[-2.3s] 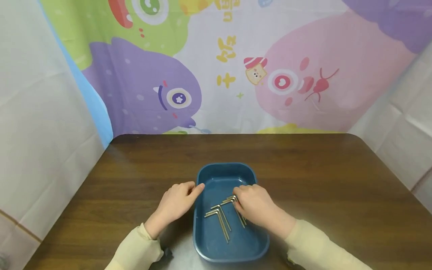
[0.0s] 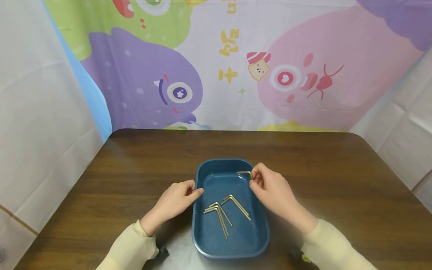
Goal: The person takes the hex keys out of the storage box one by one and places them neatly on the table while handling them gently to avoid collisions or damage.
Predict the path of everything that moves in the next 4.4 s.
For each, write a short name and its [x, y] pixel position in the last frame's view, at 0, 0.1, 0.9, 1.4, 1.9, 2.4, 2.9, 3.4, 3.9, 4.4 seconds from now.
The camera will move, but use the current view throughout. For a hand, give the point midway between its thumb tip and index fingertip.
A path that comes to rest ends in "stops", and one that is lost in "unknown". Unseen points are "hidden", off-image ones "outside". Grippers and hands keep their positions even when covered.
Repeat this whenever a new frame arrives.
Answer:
gold L-shaped hex key: [250, 173] [252, 172] [271, 170] [274, 176] [274, 185] [272, 188] stops
right hand: [248, 178] [251, 176] [268, 172] [271, 176] [269, 182] [267, 185] [268, 186] stops

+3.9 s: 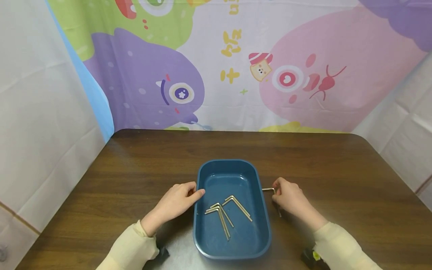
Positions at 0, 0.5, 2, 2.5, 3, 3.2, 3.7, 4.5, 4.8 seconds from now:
right hand: [269, 189] [269, 190] [269, 190] [268, 188] [262, 184] [260, 182] [255, 179] [239, 184] [234, 189]

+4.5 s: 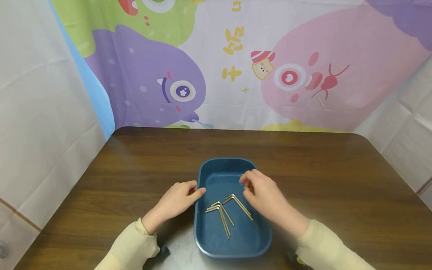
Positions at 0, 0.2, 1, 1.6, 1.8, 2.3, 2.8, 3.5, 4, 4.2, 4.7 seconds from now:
right hand: [241, 183] [235, 187] [230, 194] [231, 196] [231, 196] stops

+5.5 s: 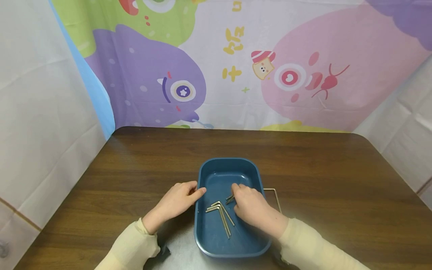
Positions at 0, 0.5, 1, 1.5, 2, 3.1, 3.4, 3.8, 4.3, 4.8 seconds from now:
gold L-shaped hex key: [232, 197] [233, 196] [233, 195] [234, 194] [235, 192] [237, 187] [238, 186] [240, 185] [244, 180] [250, 178]
right hand: [234, 196] [233, 195] [232, 194] [232, 192] [231, 191] [233, 186] [234, 186] [236, 184] [241, 179] [246, 177]

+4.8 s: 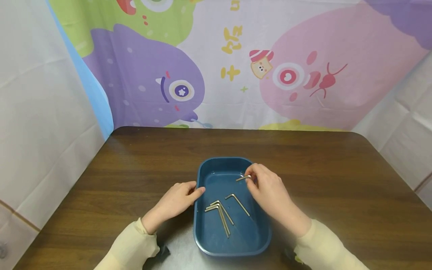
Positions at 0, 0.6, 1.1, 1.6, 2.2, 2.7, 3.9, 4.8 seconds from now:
gold L-shaped hex key: [248, 177] [256, 175] [260, 173] [268, 169] [278, 166] [286, 168] [289, 179] [289, 186]
right hand: [244, 176] [250, 173] [254, 172] [261, 168] [270, 164] [278, 166] [280, 176] [279, 183]

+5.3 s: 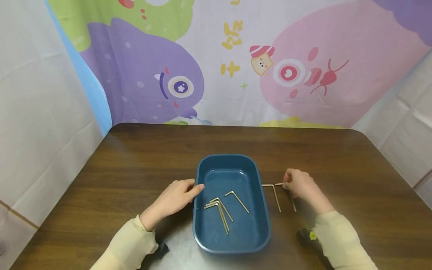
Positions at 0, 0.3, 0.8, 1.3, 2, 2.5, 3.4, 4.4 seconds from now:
right hand: [279, 183] [279, 183] [279, 183] [280, 184] [280, 184] [280, 184] [279, 180] [264, 170]

